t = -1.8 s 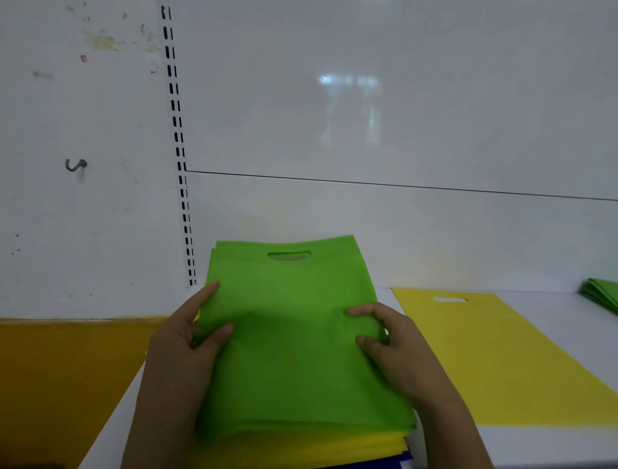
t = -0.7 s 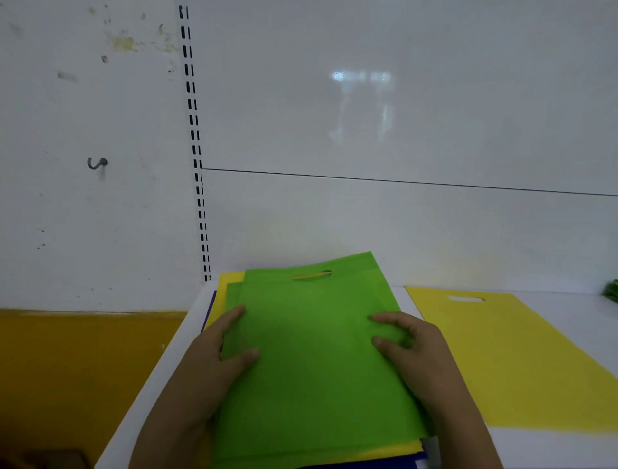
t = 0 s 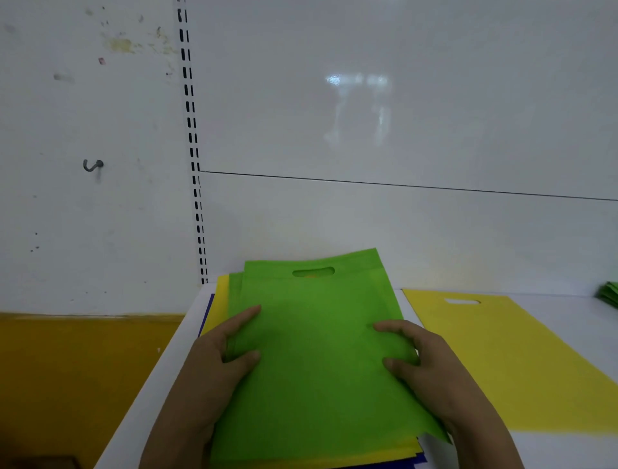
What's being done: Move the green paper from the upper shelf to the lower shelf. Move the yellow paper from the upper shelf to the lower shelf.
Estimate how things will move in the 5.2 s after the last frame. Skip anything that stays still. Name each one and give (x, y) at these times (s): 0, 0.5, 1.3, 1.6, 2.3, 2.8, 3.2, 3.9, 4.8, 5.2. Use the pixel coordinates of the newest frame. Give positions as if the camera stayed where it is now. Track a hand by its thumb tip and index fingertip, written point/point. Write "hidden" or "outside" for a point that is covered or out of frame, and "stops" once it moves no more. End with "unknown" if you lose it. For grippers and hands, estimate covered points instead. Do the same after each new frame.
green non-woven bags: (317, 356) (327, 310) outside outside outside outside outside stops
yellow non-woven bag: (312, 445) (312, 445) (312, 445) (312, 445) (312, 445) (312, 445) (312, 445) (312, 445) (295, 369) (303, 371)
left hand: (257, 358)/(264, 307) (268, 323)/(262, 277) outside outside outside outside outside unknown
right hand: (386, 363)/(373, 328) (398, 332)/(386, 296) outside unknown

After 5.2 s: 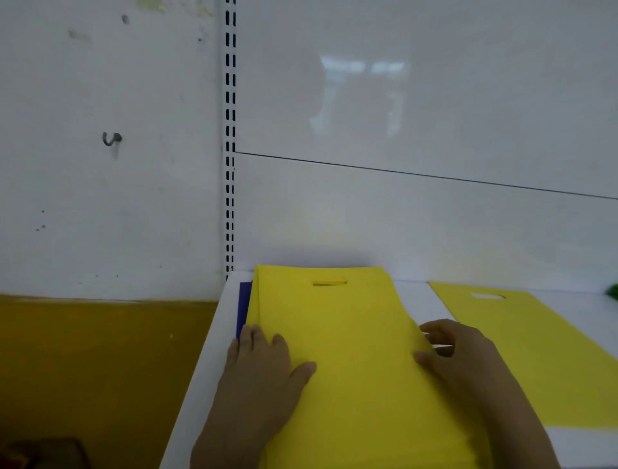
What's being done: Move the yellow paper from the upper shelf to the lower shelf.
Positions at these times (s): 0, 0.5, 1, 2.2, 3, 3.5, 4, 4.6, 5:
yellow non-woven bag: (352, 366) (353, 365) (375, 373) (505, 373) outside (539, 368) (545, 360) stops
left hand: (307, 355)/(277, 322) (329, 366)/(289, 332) (336, 337)/(306, 309) (462, 347)/(494, 318) outside (537, 372)/(507, 342) (588, 379)/(560, 355) outside (320, 401)/(311, 380)
right hand: (417, 361)/(416, 334) (432, 365)/(431, 341) (445, 352)/(446, 332) outside outside (616, 365)/(602, 329) outside outside/(566, 442) (419, 371)/(408, 347)

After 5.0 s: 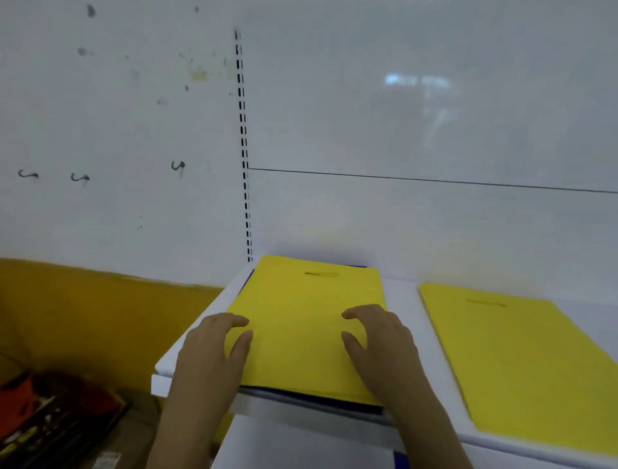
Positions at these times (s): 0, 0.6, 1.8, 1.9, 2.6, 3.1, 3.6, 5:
yellow non-woven bag: (304, 324) (307, 328) (294, 327) (297, 327) (436, 322) (566, 370) (566, 366) (420, 311)
yellow non-woven bag: hidden hidden hidden hidden (268, 322) (268, 322) (268, 322) (324, 346)
left hand: (248, 327)/(249, 316) (275, 316)/(257, 294) (258, 305)/(269, 278) (261, 309)/(273, 281) (386, 305)/(389, 266) (493, 354)/(480, 318) (471, 352)/(459, 322) (283, 317)/(272, 301)
right hand: (342, 329)/(341, 312) (360, 320)/(383, 299) (351, 327)/(357, 301) (349, 329)/(356, 299) (519, 336)/(531, 291) (610, 359)/(607, 325) (601, 371)/(593, 338) (368, 328)/(377, 310)

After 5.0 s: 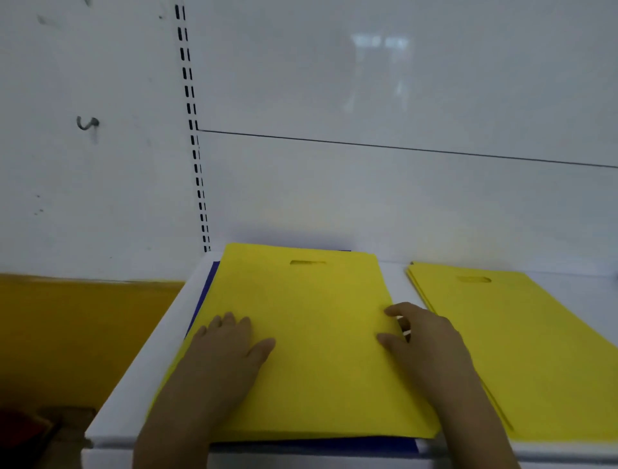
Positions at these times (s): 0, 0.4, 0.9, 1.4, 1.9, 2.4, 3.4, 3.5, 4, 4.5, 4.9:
yellow non-woven bag: (304, 340) (321, 340) (313, 335) (319, 344) (310, 347) (297, 320) (309, 335) (308, 333) (318, 292) (481, 322) (508, 324)
left hand: (270, 331)/(251, 308) (289, 329)/(267, 298) (258, 304)/(247, 284) (253, 296)/(240, 281) (258, 305)/(254, 278) (227, 305)/(241, 266) (253, 303)/(258, 273) (252, 309)/(260, 276) (243, 285)/(258, 239) (436, 303)/(466, 260) (475, 311)/(474, 273)
right hand: (376, 332)/(381, 307) (397, 327)/(399, 306) (383, 319)/(377, 304) (385, 330)/(377, 318) (371, 328)/(361, 309) (356, 334)/(350, 310) (373, 327)/(364, 302) (377, 325)/(366, 299) (395, 318)/(393, 271) outside outside

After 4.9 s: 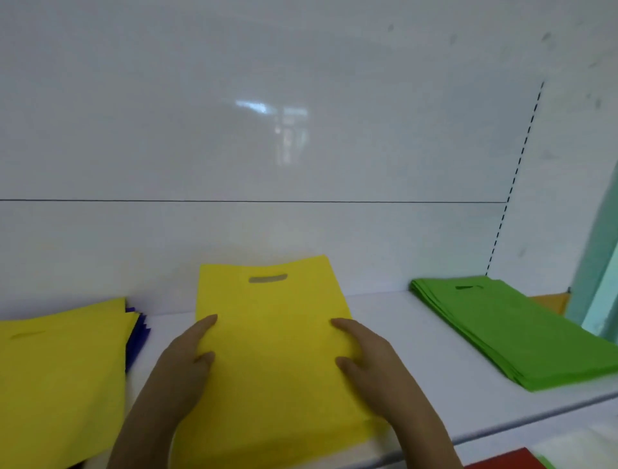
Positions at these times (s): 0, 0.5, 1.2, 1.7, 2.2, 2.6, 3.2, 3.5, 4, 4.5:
yellow non-woven bag: (275, 356) (270, 368) (290, 366) stops
yellow non-woven bag: (53, 387) (53, 387) (53, 387) (20, 424) (17, 424) (34, 424) (42, 414) (42, 404) (21, 411) outside
left hand: (208, 354)/(216, 314) (210, 371)/(199, 332) outside/(12, 354) outside outside outside outside outside outside outside
right hand: (336, 357)/(330, 317) (326, 361)/(329, 319) (85, 400)/(97, 357) (46, 402)/(92, 365) (38, 400)/(84, 366) (57, 416)/(94, 374) (98, 390)/(117, 355) (109, 378)/(125, 339) (91, 386)/(85, 358) (46, 404)/(48, 370)

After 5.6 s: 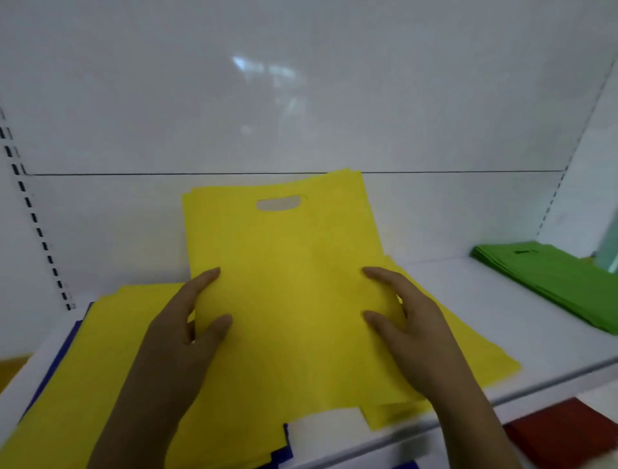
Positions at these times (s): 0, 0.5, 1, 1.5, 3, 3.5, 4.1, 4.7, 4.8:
yellow non-woven bag: (295, 300) (431, 310) (403, 333) (408, 332) stops
yellow non-woven bag: (111, 372) (111, 372) (111, 372) (111, 372) (231, 371) (230, 366) (215, 376) (238, 341) (266, 336)
left hand: (236, 308)/(231, 263) (382, 306)/(380, 275) (350, 337)/(333, 313) (345, 315)/(350, 300) (128, 386)/(104, 357) (103, 358)/(93, 340) (103, 381)/(120, 341) (140, 349)/(140, 303) (192, 343)/(191, 297)
right hand: (367, 313)/(363, 269) (489, 309)/(485, 288) (450, 326)/(443, 304) (412, 332)/(398, 314) (276, 364)/(270, 341) (271, 360)/(262, 346) (244, 363)/(232, 338) (313, 371)/(294, 340) (362, 381)/(347, 347)

